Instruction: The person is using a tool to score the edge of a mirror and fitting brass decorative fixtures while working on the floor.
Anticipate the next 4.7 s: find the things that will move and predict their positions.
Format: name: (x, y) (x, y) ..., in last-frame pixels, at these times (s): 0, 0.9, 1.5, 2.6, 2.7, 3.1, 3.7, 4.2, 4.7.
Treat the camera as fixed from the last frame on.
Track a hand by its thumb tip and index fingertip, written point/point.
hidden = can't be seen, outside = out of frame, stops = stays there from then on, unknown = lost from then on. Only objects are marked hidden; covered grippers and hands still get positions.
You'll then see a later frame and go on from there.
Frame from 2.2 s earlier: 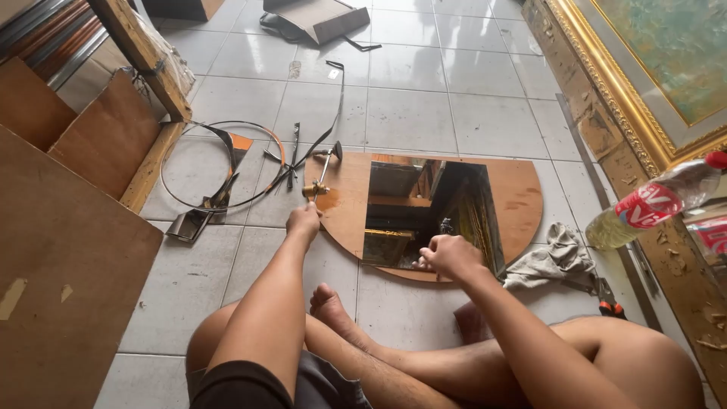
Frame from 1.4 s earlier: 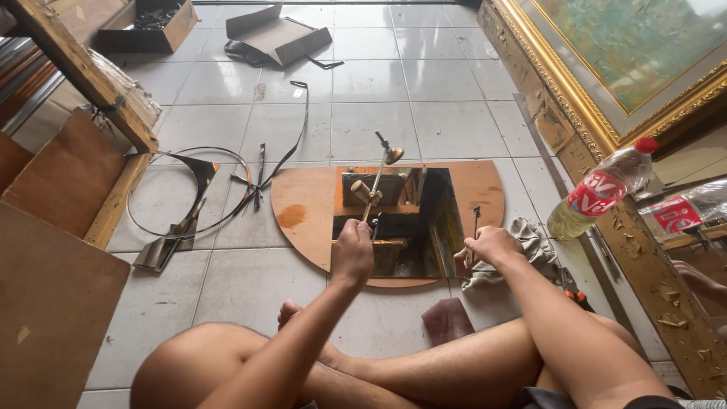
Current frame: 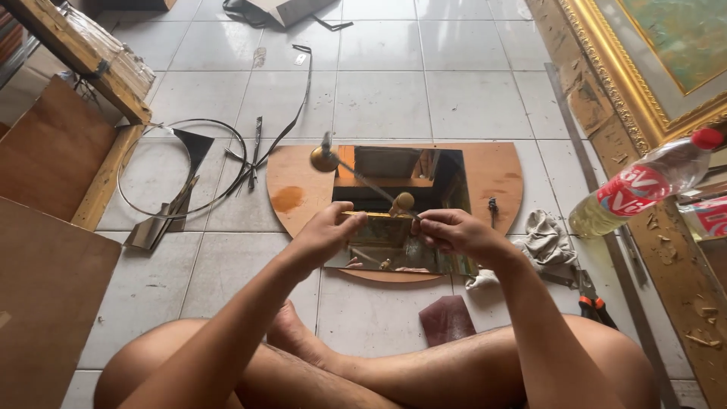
circle glass cutter with brass suction cup and knob: (377, 191) (360, 214) stops
left hand: (366, 214)/(352, 205) (355, 205)/(369, 212) stops
right hand: (421, 221)/(409, 229) (398, 191)/(405, 211) (388, 205)/(385, 213) (397, 211)/(391, 213) stops

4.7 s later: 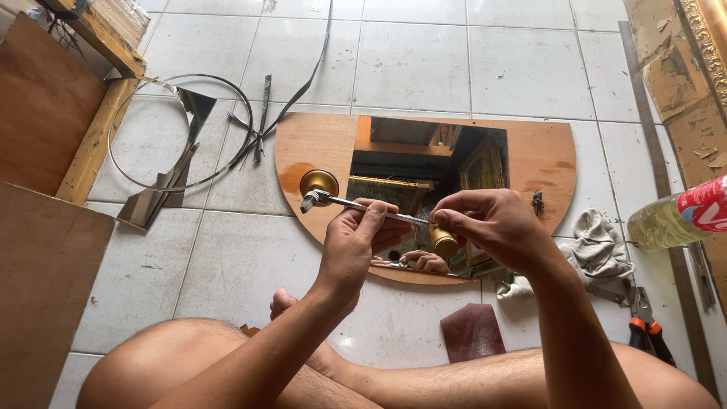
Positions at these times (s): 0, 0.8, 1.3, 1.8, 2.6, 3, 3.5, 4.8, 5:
circle glass cutter with brass suction cup and knob: (387, 214) (386, 214) (386, 213) (387, 214) (391, 219) (388, 213) (385, 204) (435, 219) (433, 218)
left hand: (381, 203)/(398, 212) (381, 202)/(397, 212) (380, 203)/(397, 212) (381, 203)/(397, 211) (386, 208)/(400, 215) (381, 201)/(394, 210) (378, 190)/(388, 200) (397, 276)/(402, 258) (393, 276)/(399, 262)
right hand: (438, 213)/(429, 211) (433, 214)/(426, 212) (432, 214)/(425, 212) (436, 212)/(426, 207) (436, 218)/(442, 226) (439, 205)/(426, 206) (424, 212)/(419, 215) (433, 264)/(417, 269) (431, 261)/(416, 266)

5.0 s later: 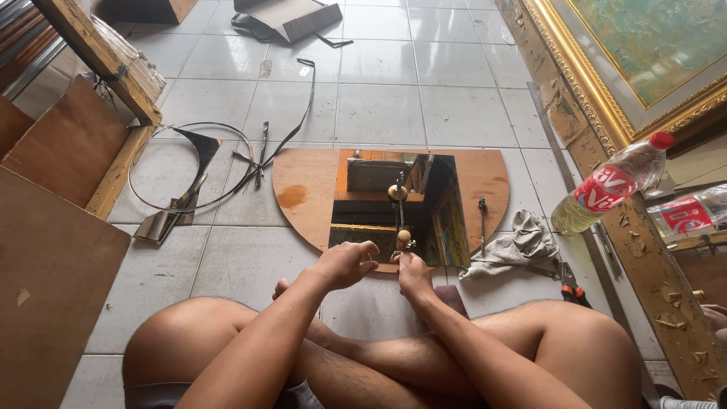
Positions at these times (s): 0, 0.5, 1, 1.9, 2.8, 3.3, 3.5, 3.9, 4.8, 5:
circle glass cutter with brass suction cup and knob: (402, 222) (399, 230) (399, 234) stops
left hand: (373, 264)/(378, 255) (370, 264)/(374, 260) (368, 265)/(373, 262) (368, 265)/(373, 261) (371, 243)/(374, 220) (373, 244)/(374, 220) (372, 245)/(374, 223) (372, 248)/(376, 229) (368, 248)/(373, 238) (372, 254)/(374, 249)
right hand: (403, 255)/(392, 263) (400, 267)/(388, 263) (402, 275)/(389, 269) (401, 275)/(391, 271) (407, 174)/(402, 172) (400, 180)/(395, 184) (399, 180)/(394, 185) (397, 177)/(391, 186) (396, 193)/(400, 193) (384, 240)/(384, 236)

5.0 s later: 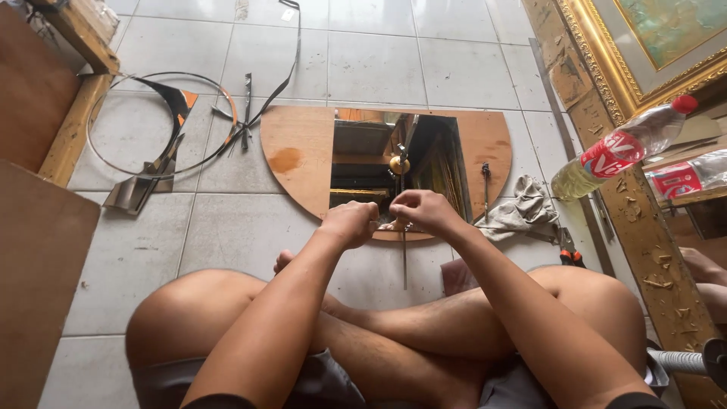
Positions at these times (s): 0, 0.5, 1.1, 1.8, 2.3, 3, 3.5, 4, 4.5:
circle glass cutter with brass suction cup and knob: (402, 203) (403, 203) (406, 202) (437, 185) (438, 160) (409, 126) (380, 122) (347, 148) (335, 158)
left hand: (375, 224)/(376, 218) (373, 233)/(374, 228) (373, 238)/(373, 235) (368, 224)/(366, 213) (365, 208)/(361, 196) (338, 174)/(338, 161) (307, 143)/(305, 134) (260, 124)/(254, 109) (266, 135)/(263, 118)
right hand: (391, 209)/(389, 205) (405, 208)/(401, 203) (407, 211)/(405, 205) (462, 194)/(460, 185) (467, 155)/(468, 147) (426, 104)/(428, 98) (388, 97)/(387, 92) (355, 127)/(335, 124) (341, 139)/(336, 130)

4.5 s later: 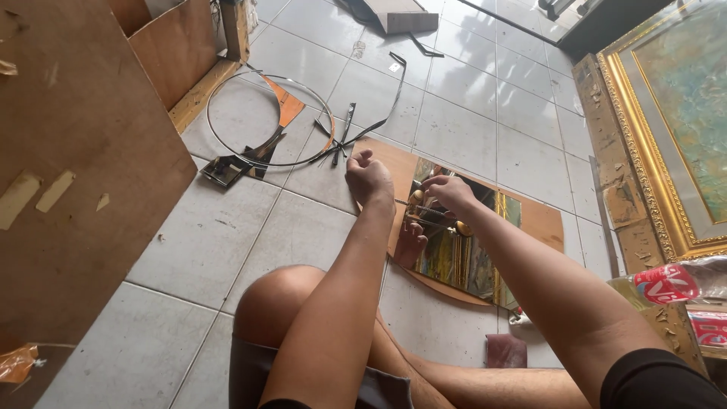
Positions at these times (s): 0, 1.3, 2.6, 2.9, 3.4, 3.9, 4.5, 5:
left hand: (372, 168)/(373, 153) (367, 192)/(361, 193) (366, 193)/(360, 194) (366, 189)/(360, 194) (377, 192)/(376, 191) (378, 195)/(380, 194) (380, 190)/(375, 195) (379, 189)/(369, 196)
right hand: (429, 193)/(423, 183) (471, 212)/(467, 213) (458, 235)/(461, 218) (461, 235)/(464, 216) (463, 231)/(467, 211) (462, 233)/(467, 215) (460, 235)/(473, 212) (494, 214)/(488, 206)

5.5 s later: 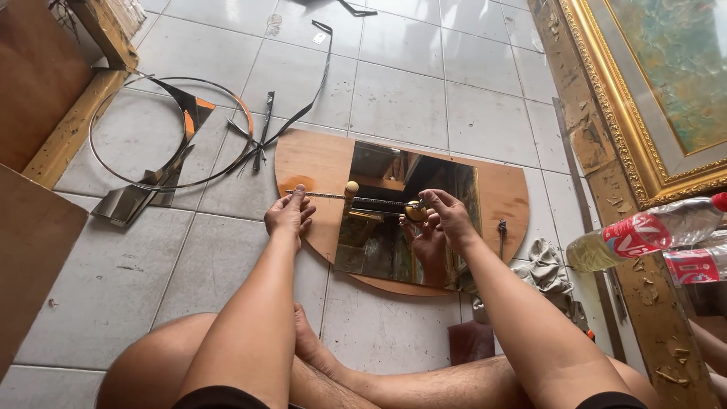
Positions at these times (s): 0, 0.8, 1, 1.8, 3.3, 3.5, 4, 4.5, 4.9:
circle glass cutter with brass suction cup and knob: (363, 200) (365, 201) (370, 212) (419, 258) (468, 222) (464, 212) (444, 176) (403, 166) (375, 171)
left hand: (304, 184)/(298, 195) (328, 224)/(326, 196) (334, 231)/(332, 217) (387, 341)/(379, 313) (348, 238)/(336, 227) (340, 227)/(331, 214) (328, 198)/(313, 184) (319, 181)/(301, 172) (283, 162)/(264, 151)
right hand: (422, 190)/(419, 190) (434, 184)/(433, 188) (460, 222)/(447, 229) (407, 308)/(416, 297) (506, 233)/(505, 219) (506, 217)/(503, 204) (480, 169)/(479, 155) (428, 143)/(425, 131) (390, 156)/(377, 140)

